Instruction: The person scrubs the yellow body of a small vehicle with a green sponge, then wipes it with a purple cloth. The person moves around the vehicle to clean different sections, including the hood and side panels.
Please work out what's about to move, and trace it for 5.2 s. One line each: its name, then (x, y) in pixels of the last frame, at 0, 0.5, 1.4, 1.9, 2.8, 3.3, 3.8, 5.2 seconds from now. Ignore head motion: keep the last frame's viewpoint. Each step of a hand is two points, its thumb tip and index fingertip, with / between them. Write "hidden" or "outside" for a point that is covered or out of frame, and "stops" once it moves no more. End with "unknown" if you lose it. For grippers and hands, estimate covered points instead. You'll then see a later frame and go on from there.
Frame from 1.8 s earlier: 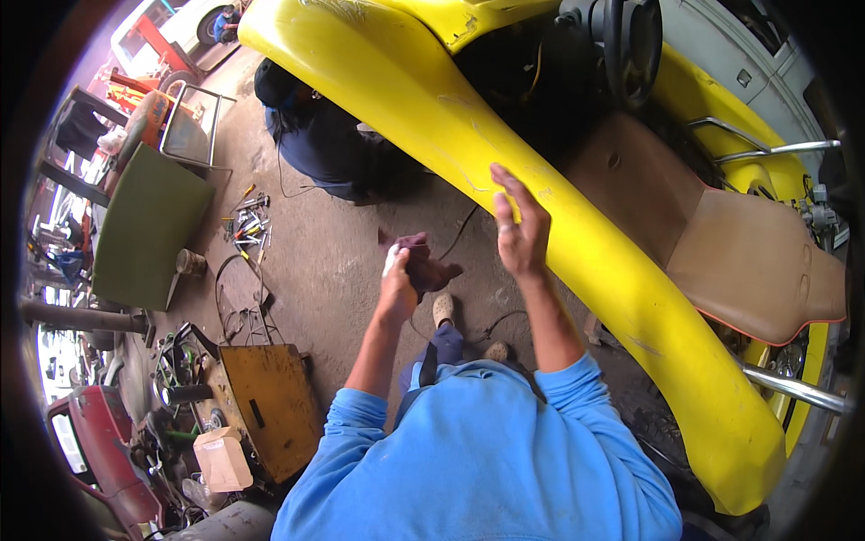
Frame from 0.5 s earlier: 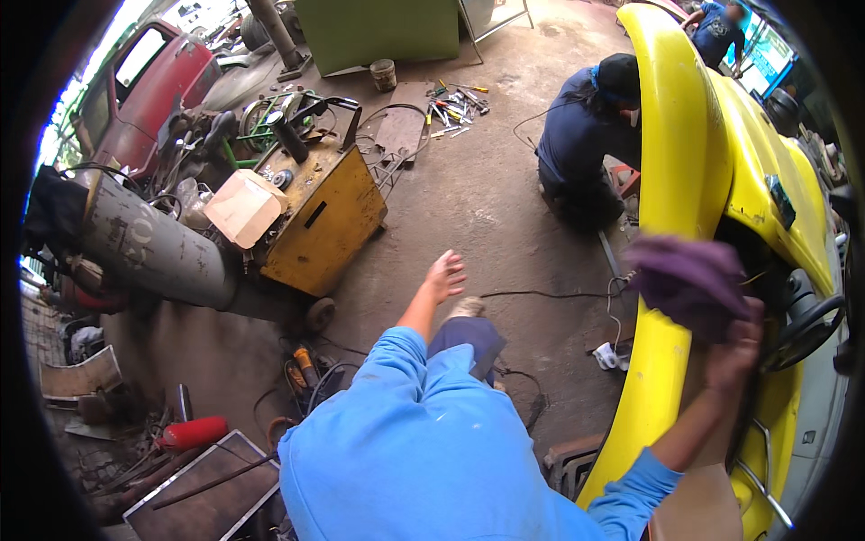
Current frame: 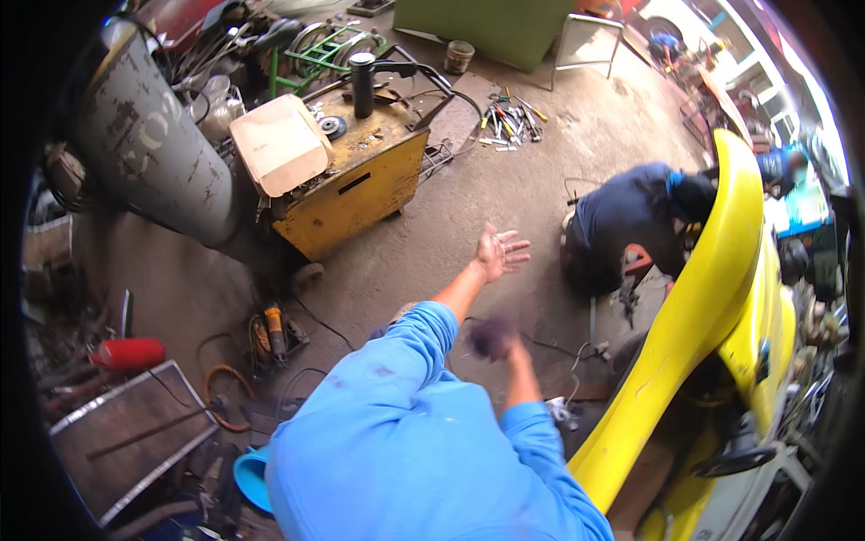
purple cloth: (492, 338) (827, 264) (460, 281) (464, 302) (648, 154) (496, 279) (502, 253) (502, 360)
right hand: (542, 308)/(545, 303) (707, 176)/(703, 157) (518, 228)/(515, 226) (496, 243)/(496, 242) (679, 186)/(671, 173) (500, 283)/(495, 281) (525, 262)/(528, 247) (527, 398)/(543, 378)

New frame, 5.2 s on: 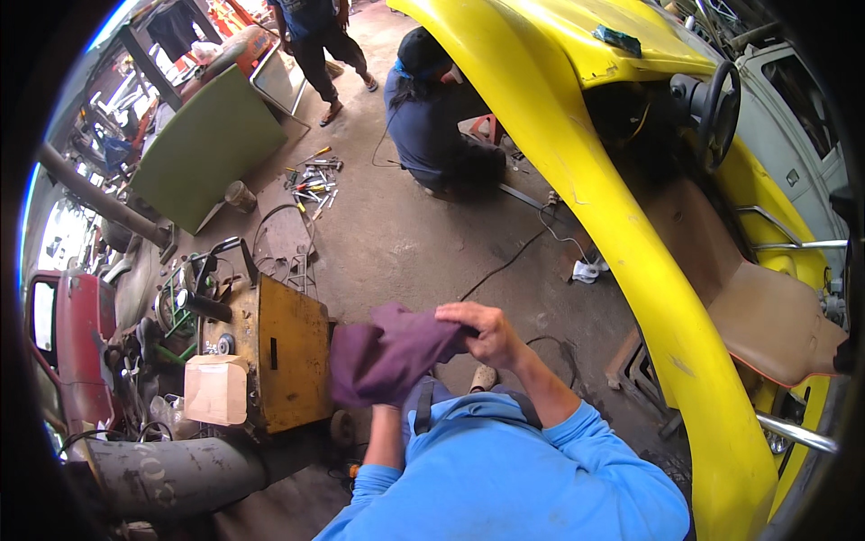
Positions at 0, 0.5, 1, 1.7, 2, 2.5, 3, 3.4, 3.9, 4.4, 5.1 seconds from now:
purple cloth: (389, 354) (447, 335) (445, 337) (482, 299) (474, 311) (548, 294) (559, 263) (540, 236) (570, 201) (606, 202) (546, 165)
left hand: (370, 360)/(383, 319) (455, 317)/(446, 291) (449, 313)/(456, 296) (453, 275)/(469, 270) (459, 280)/(484, 287) (563, 323)/(561, 296) (561, 241)/(572, 255) (542, 226)/(546, 238) (539, 195)/(530, 191) (584, 217)/(587, 200) (552, 151)/(551, 144)
right hand: (458, 343)/(441, 321) (483, 272)/(440, 261) (428, 332)/(429, 288) (457, 274)/(465, 279) (463, 315)/(474, 302) (565, 304)/(547, 286) (545, 257)/(558, 254) (558, 237)/(555, 252) (600, 203)/(603, 195) (629, 181)/(628, 169) (595, 180)/(598, 177)

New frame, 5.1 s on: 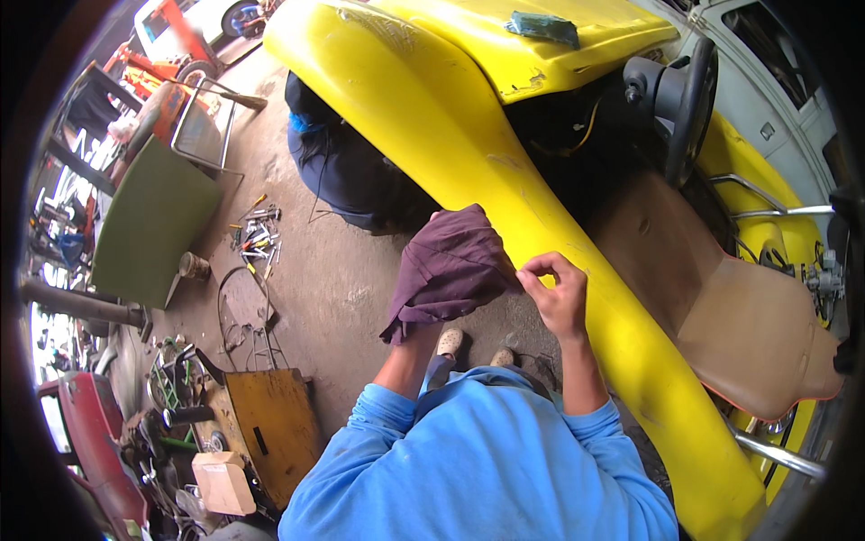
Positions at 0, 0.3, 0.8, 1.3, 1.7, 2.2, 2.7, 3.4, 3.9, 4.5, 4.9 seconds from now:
purple cloth: (450, 270) (435, 289) (454, 295) (460, 301) (433, 290) (473, 313) (445, 328) (448, 329) (481, 325) (517, 325) (464, 304)
left hand: (458, 243)/(459, 226) (399, 258)/(415, 235) (378, 271)/(406, 265) (400, 281)/(402, 254) (397, 262)/(388, 235) (437, 289)/(456, 306) (431, 325)/(426, 307) (430, 332)/(426, 319) (448, 331)/(434, 323) (525, 318)/(518, 302) (564, 320)/(564, 295)
right hand: (515, 284)/(521, 275) (500, 285)/(493, 278) (513, 271)/(515, 284) (508, 284)/(505, 254) (473, 276)/(452, 283) (496, 272)/(463, 275) (463, 318)/(434, 288) (466, 312)/(465, 285) (480, 301)/(476, 293) (514, 297)/(515, 305) (523, 295)/(523, 301)

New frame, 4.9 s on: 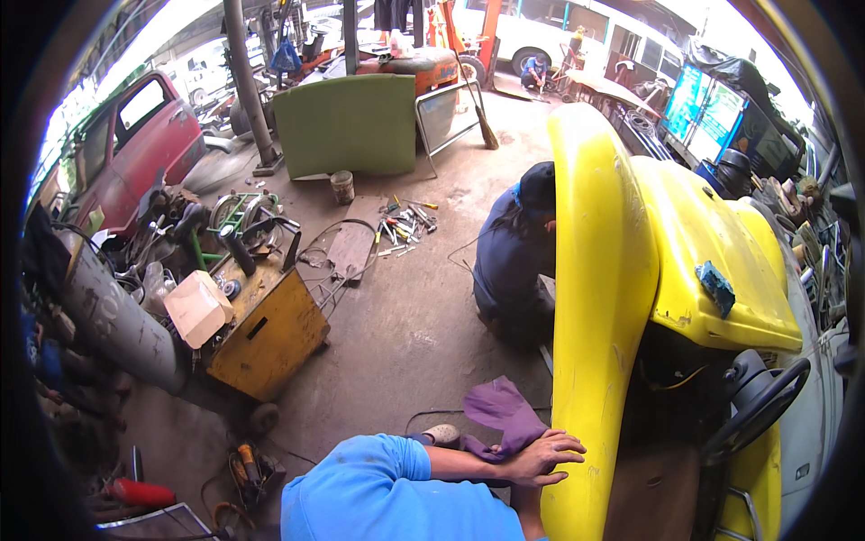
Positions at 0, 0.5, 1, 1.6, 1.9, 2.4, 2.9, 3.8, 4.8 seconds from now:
purple cloth: (501, 417) (489, 452) (518, 406) (458, 298) (442, 293) (536, 238) (570, 241) (560, 124) (586, 135)
left hand: (562, 479)/(578, 464) (544, 483)/(555, 469) (518, 463)/(556, 421) (444, 308)/(462, 308) (465, 303)/(472, 289) (558, 237)/(560, 234) (598, 244)/(597, 244) (566, 123)/(567, 124) (602, 135)/(604, 128)
right hand: (542, 448)/(537, 452) (530, 466)/(526, 469) (528, 412)/(527, 415) (440, 318)/(446, 303) (457, 298)/(467, 283) (581, 335)/(584, 333) (605, 333)/(605, 329) (625, 287)/(623, 284) (616, 320)/(620, 316)

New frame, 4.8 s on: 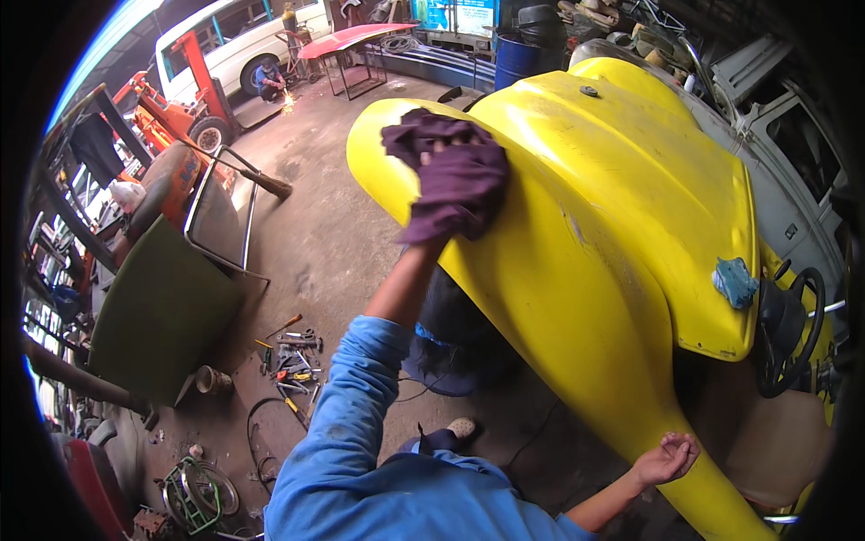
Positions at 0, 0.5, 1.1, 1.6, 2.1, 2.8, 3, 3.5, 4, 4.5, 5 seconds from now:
purple cloth: (450, 173) (640, 392) (497, 212) (394, 130) (435, 151) (605, 442) (542, 482) (480, 454) (465, 455) stops
left hand: (480, 157)/(470, 136) (641, 416)/(662, 387) (488, 196)/(447, 148) (362, 124)/(361, 121) (461, 167)/(440, 124) (585, 431)/(592, 427) (550, 444)/(559, 460) (473, 429)/(501, 441) (472, 425)/(505, 444) (455, 408)/(499, 440) (448, 418)/(476, 434)
right hand: (688, 447)/(689, 438) (683, 537)/(687, 527) (650, 445)/(646, 439) (574, 392)/(570, 384) (562, 402)/(558, 394) outside outside (524, 503)/(546, 485) (509, 477)/(517, 464) (514, 482)/(535, 457) (506, 464)/(512, 457)

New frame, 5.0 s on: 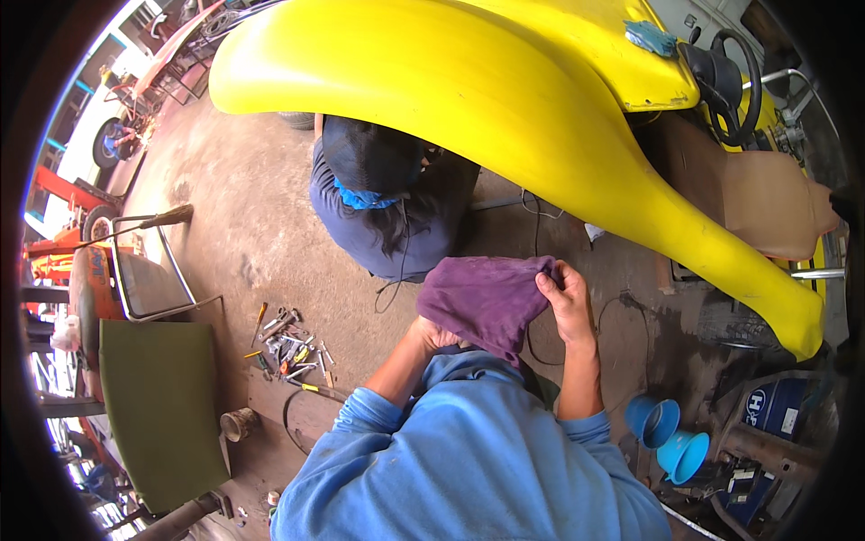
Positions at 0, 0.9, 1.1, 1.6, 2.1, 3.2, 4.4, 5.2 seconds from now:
purple cloth: (484, 300) (466, 305) (376, 245) (386, 116) (261, 112) (274, 81) (246, 98) (256, 97)
left hand: (448, 273)/(484, 275) (429, 277)/(460, 262) (343, 230)/(355, 205) (395, 64)/(344, 50) (252, 77)/(230, 70) (273, 47)/(247, 38) (222, 75)/(213, 73) (253, 78)/(229, 79)
right hand: (535, 279)/(535, 270) (533, 251)/(530, 252) (562, 258)/(557, 256) (485, 223)/(481, 222) (462, 198)/(457, 194) (412, 162)/(407, 158) (386, 137)/(383, 137) (332, 151)/(332, 156)

